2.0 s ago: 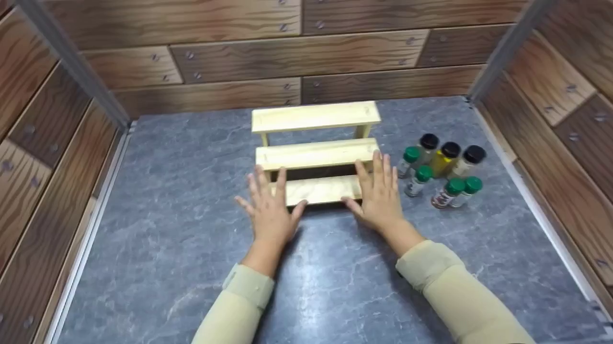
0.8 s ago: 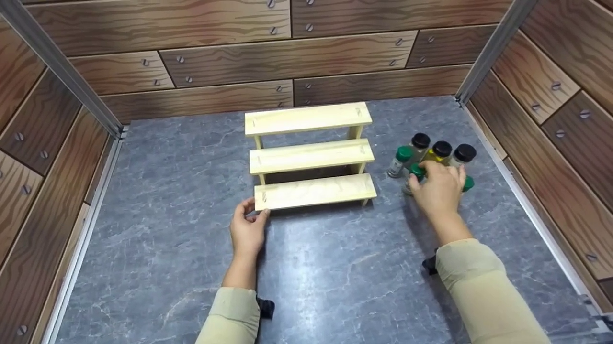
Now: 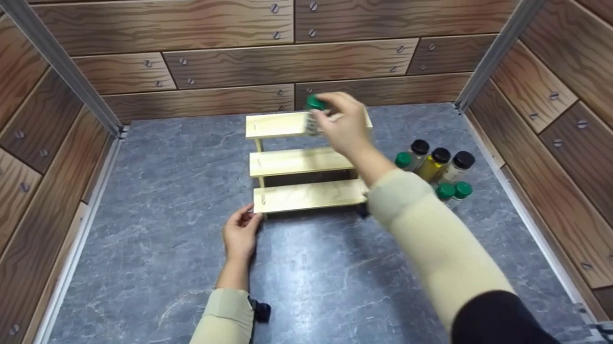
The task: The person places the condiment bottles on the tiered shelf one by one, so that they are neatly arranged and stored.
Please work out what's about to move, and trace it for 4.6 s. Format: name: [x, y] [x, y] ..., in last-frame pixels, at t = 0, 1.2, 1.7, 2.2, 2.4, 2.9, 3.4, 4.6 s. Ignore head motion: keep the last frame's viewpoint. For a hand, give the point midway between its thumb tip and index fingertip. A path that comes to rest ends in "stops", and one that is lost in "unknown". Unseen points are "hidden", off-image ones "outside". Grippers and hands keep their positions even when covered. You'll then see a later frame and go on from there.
green-capped spice bottle with white and black label: [313, 115] [270, 111] stops
green-capped spice bottle with white and blue label: [402, 161] [402, 161] [399, 167] [398, 167] [396, 144] [333, 101] [300, 108] [300, 108]
right hand: [324, 111] [347, 129] [409, 165] [407, 159] [404, 140] [340, 97] [309, 102] [451, 190]

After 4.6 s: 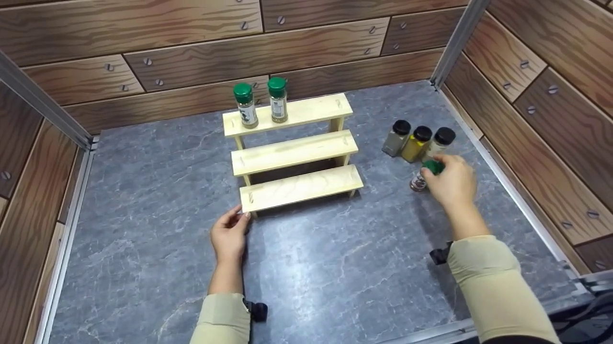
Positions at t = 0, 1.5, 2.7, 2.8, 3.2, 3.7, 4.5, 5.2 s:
green-capped bottle of red spice: [425, 175] [332, 97] [310, 95] stops
green-capped bottle of pale seasoning: [443, 170] [443, 170] [443, 170] [443, 170] [442, 172] [414, 138] [334, 88] [335, 89]
right hand: [434, 167] [341, 93] [452, 139] [465, 155] [448, 169] [421, 136] [340, 84] [352, 81]

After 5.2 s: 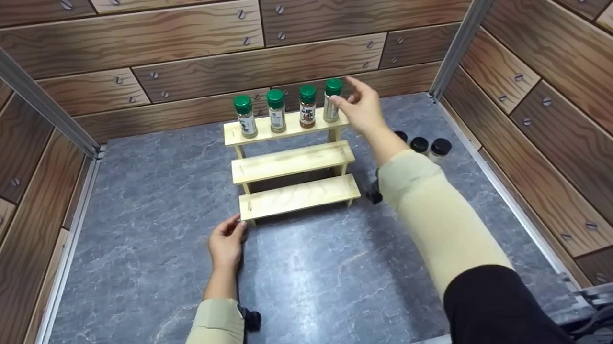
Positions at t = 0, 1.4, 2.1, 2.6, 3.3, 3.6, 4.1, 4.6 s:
black-capped bottle of beige powder: [438, 149] [427, 129] [273, 140] [256, 153] stops
black-capped bottle of yellow powder: [419, 145] [419, 145] [419, 145] [419, 145] [419, 145] [409, 153] [412, 161] [356, 146]
right hand: [349, 93] [433, 124] [279, 134] [260, 147] [422, 131] [423, 148] [425, 155] [368, 142]

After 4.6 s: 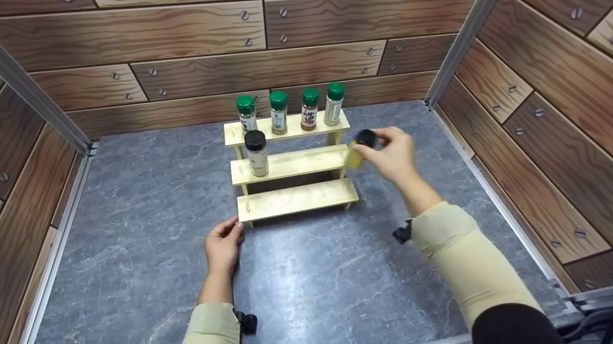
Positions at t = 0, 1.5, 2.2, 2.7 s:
black-capped bottle of yellow powder: [360, 149] [296, 151] stops
black-capped bottle of gray pepper: hidden [390, 154] [387, 157] [368, 147]
right hand: [368, 146] [402, 146] [399, 153] [377, 145]

